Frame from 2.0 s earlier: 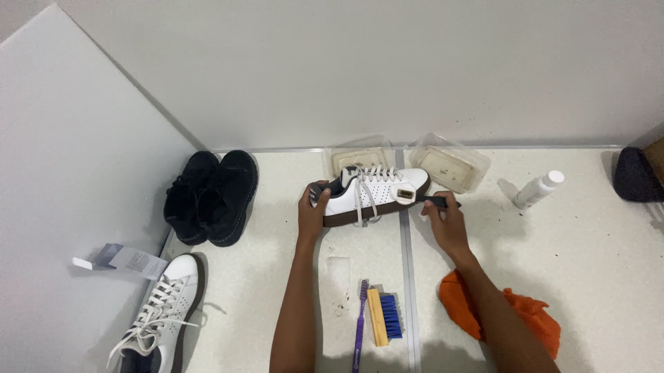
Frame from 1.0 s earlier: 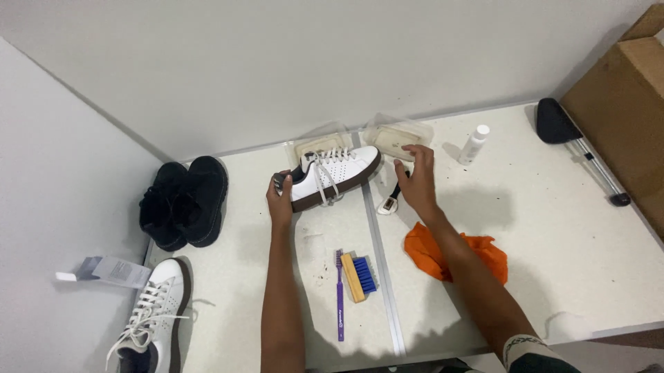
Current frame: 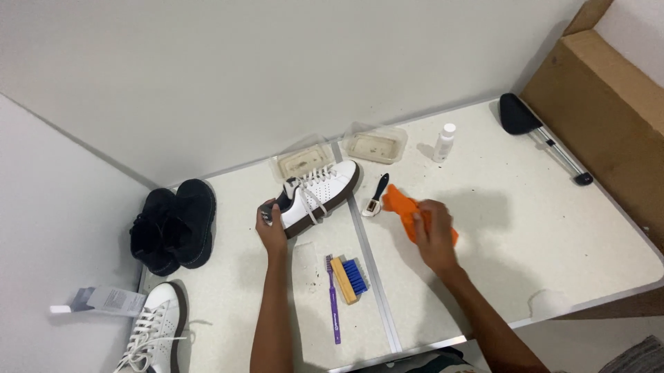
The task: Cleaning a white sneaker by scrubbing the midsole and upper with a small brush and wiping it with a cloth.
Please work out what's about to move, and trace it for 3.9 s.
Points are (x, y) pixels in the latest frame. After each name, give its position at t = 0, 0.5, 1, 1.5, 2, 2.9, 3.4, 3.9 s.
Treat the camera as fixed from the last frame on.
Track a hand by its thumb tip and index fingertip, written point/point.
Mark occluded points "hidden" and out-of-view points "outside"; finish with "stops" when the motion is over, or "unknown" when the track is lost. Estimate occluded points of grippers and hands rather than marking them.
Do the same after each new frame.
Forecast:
orange cloth: (413, 216) (376, 215) (372, 214) (374, 217) (375, 218) (376, 224) stops
right hand: (416, 214)/(419, 211) (353, 193)/(357, 188) (346, 195)/(349, 187) (344, 204)/(348, 194) (356, 197)/(360, 188) (338, 214)/(339, 207) (342, 210)/(343, 202) (350, 201)/(351, 197)

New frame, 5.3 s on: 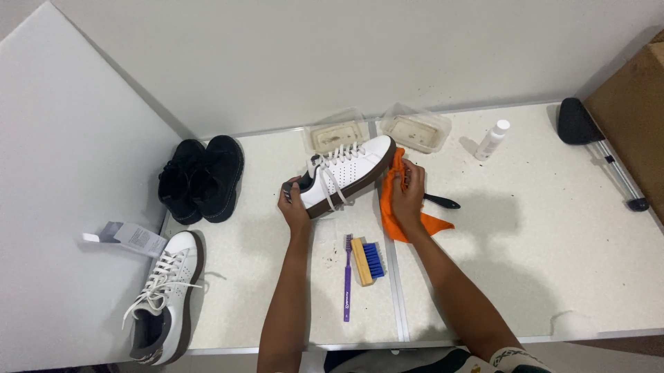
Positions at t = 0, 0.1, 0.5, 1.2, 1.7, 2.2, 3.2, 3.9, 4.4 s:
white sneaker with brown sole: (342, 176) (342, 175) (346, 180) (342, 174) (345, 173) (350, 168) (352, 169) (352, 189) (355, 204)
orange cloth: (399, 207) (399, 208) (398, 208) (390, 213) (392, 217) (389, 216) (394, 218) (401, 210) (416, 223)
left hand: (295, 184)/(299, 178) (295, 184)/(299, 178) (301, 185)/(303, 178) (297, 183)/(300, 178) (305, 185)/(305, 178) (312, 178)/(312, 178) (309, 180)/(309, 178) (303, 185)/(308, 180) (298, 188)/(308, 184)
right hand: (401, 174)/(404, 158) (406, 174)/(410, 156) (398, 176)/(395, 158) (382, 182)/(382, 178) (349, 200)/(346, 194) (362, 188)/(364, 183) (351, 204)/(348, 199) (422, 160)/(416, 158) (388, 174)/(378, 176)

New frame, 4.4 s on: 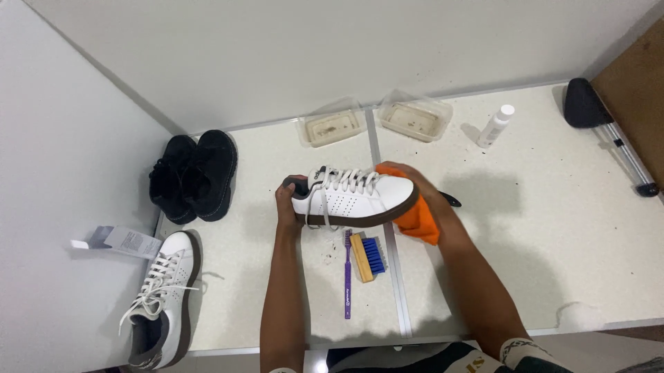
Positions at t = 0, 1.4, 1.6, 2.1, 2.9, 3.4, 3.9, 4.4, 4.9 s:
white sneaker with brown sole: (353, 198) (383, 210) (376, 204) (389, 221) (358, 216) (350, 212) (350, 207) (346, 207) (330, 207)
orange cloth: (416, 216) hidden (389, 251) (361, 225) (404, 197) (383, 213) (383, 214) (379, 212) (434, 206)
left hand: (293, 183)/(304, 178) (321, 156)/(335, 157) (321, 151)/(336, 155) (351, 167)/(354, 153) (364, 176)/(358, 159) (344, 168)/(343, 159) (334, 161)/(333, 154) (332, 163)/(327, 155) (298, 156)/(289, 150)
right hand: (385, 166)/(376, 168) (359, 154)/(351, 158) (365, 164)/(357, 165) (378, 175)/(367, 168) (369, 140)/(378, 143) (375, 186)/(385, 187) (361, 202)/(370, 188) (359, 196)/(361, 179) (422, 172)/(431, 162)

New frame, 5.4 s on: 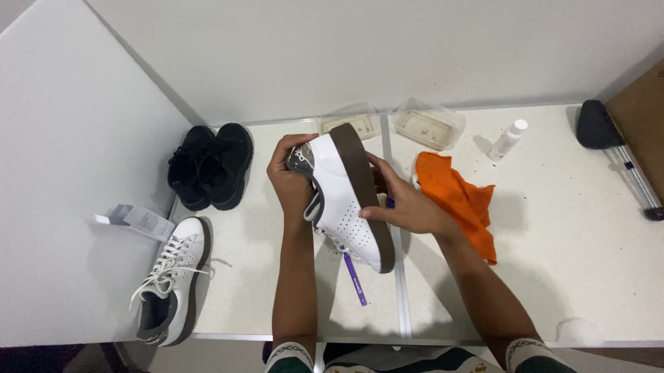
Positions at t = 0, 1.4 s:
white sneaker with brown sole: (345, 199) (301, 162)
left hand: (314, 142)/(309, 141) (334, 150)/(305, 142)
right hand: (362, 218)/(367, 152) (408, 237)/(425, 194)

